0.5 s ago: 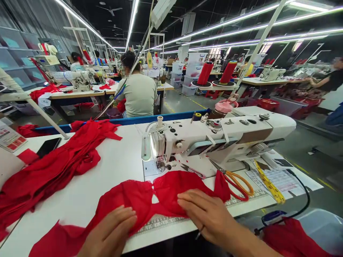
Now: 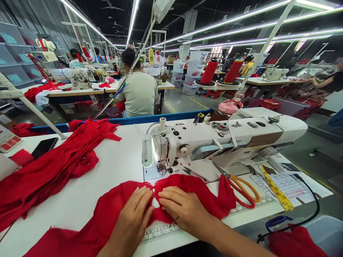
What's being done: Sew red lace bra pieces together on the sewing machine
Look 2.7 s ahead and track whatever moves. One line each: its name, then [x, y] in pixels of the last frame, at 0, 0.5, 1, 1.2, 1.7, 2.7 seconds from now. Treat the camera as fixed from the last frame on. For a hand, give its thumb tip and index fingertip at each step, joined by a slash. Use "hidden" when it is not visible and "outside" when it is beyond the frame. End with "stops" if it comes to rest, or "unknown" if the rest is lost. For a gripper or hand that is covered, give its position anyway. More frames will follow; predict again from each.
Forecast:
thin metal needle tool: [174, 221] [170, 214] [167, 215] [163, 212] hidden hidden
left hand: [151, 208]/[154, 191] [150, 209]/[152, 190] [148, 215]/[149, 189] [148, 215]/[149, 189] [148, 215]/[149, 189] [145, 233]/[149, 195]
right hand: [165, 205]/[159, 200] [161, 214]/[156, 198] [160, 205]/[157, 205] [161, 200]/[160, 207] [161, 206]/[156, 194] [167, 225]/[155, 199]

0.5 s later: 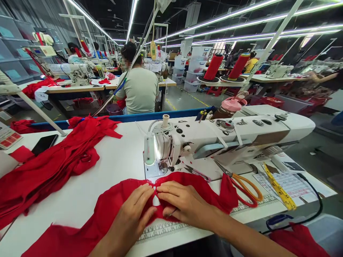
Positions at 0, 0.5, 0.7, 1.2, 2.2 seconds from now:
thin metal needle tool: [172, 213] [168, 214] [165, 210] hidden hidden
left hand: [151, 207]/[153, 189] [150, 213]/[151, 187] [149, 213]/[151, 187] [150, 213]/[150, 188] [146, 232]/[150, 193]
right hand: [163, 213]/[158, 197] [162, 204]/[159, 204] [163, 198]/[162, 206] [162, 204]/[158, 192] [169, 224]/[157, 197]

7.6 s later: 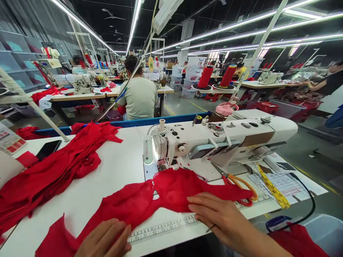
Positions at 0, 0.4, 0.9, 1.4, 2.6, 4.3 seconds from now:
right hand: [198, 211]/[186, 205] [166, 199]/[158, 196] [167, 209]/[158, 198] [170, 212]/[156, 198] [171, 214]/[157, 197] [162, 211]/[149, 204]

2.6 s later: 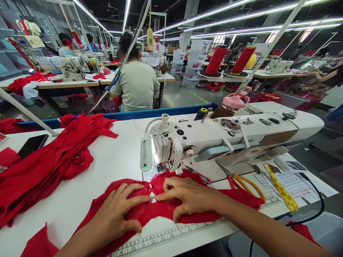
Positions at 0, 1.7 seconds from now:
red lace bra piece: [152, 197] [148, 206]
right hand: [172, 220]/[156, 201] [163, 225]/[148, 215]

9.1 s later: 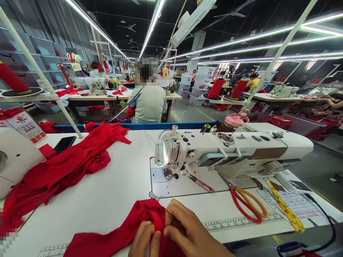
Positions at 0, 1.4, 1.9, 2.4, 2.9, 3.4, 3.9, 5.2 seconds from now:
red lace bra piece: [148, 221] [156, 215] [161, 218] [165, 222] [175, 237] [177, 240] [167, 205] [155, 218]
thin metal needle tool: [170, 213] hidden [187, 200] [188, 207] [188, 214] [184, 213] hidden hidden
right hand: [164, 225]/[171, 230] [181, 223]/[175, 227] [193, 205]/[187, 211] [190, 237]/[179, 233] [185, 230]/[196, 231] [182, 224]/[189, 232] [184, 226]/[177, 223] [169, 221]/[166, 224]

